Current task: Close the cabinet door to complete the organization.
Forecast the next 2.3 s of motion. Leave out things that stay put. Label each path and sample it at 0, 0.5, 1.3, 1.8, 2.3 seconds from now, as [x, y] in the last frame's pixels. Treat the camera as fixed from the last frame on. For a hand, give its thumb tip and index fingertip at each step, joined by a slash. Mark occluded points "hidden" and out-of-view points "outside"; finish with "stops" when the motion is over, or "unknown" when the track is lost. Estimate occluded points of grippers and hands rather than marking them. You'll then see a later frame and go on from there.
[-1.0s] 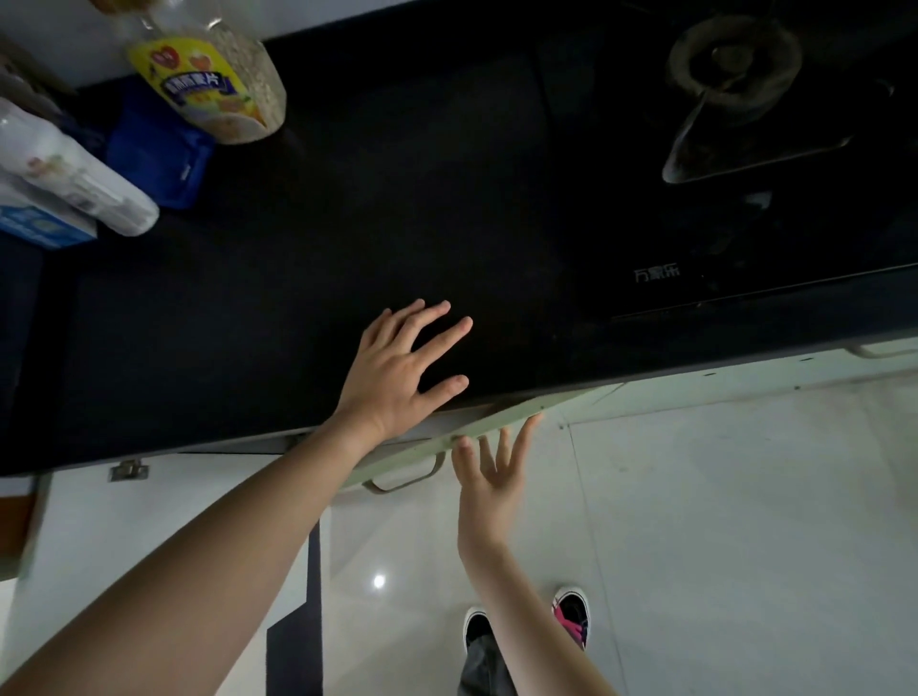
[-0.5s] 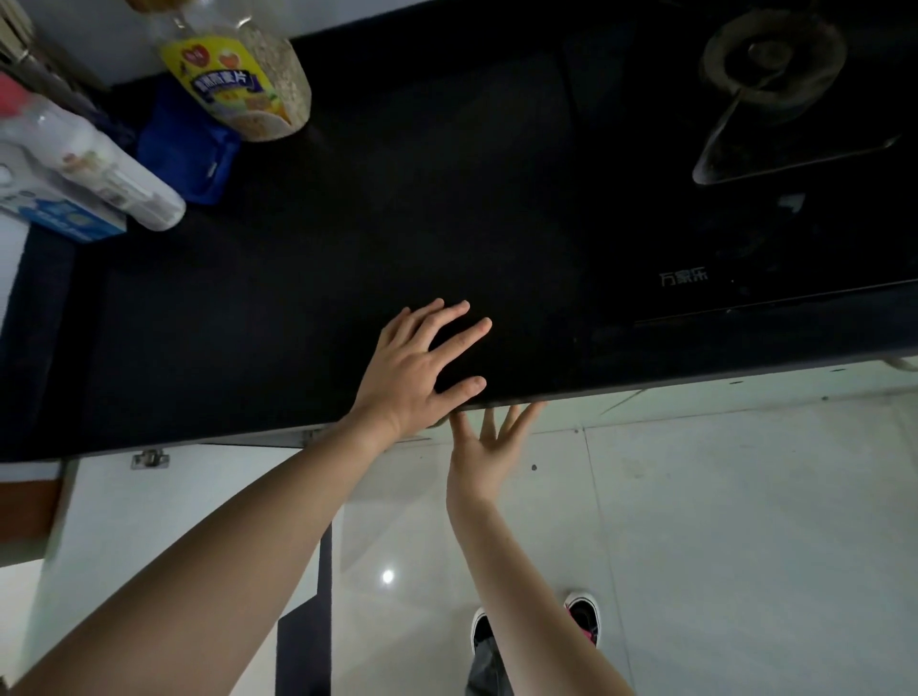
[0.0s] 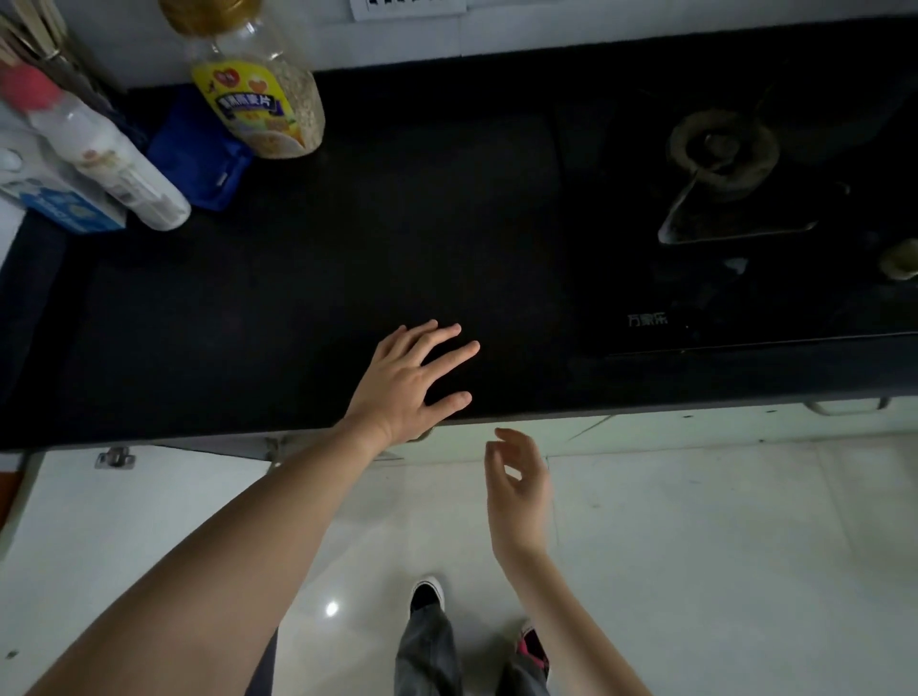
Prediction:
pale green cabinet door with metal handle: [122, 542] [122, 542] [106, 590] [228, 514] [252, 466]
left hand: [464, 388]/[471, 344] [237, 427]/[244, 391] outside/[19, 618] [176, 528]/[173, 515] [213, 451]/[202, 454]
right hand: [495, 448]/[492, 433] [329, 418]/[313, 394] [224, 428]/[212, 374] stops

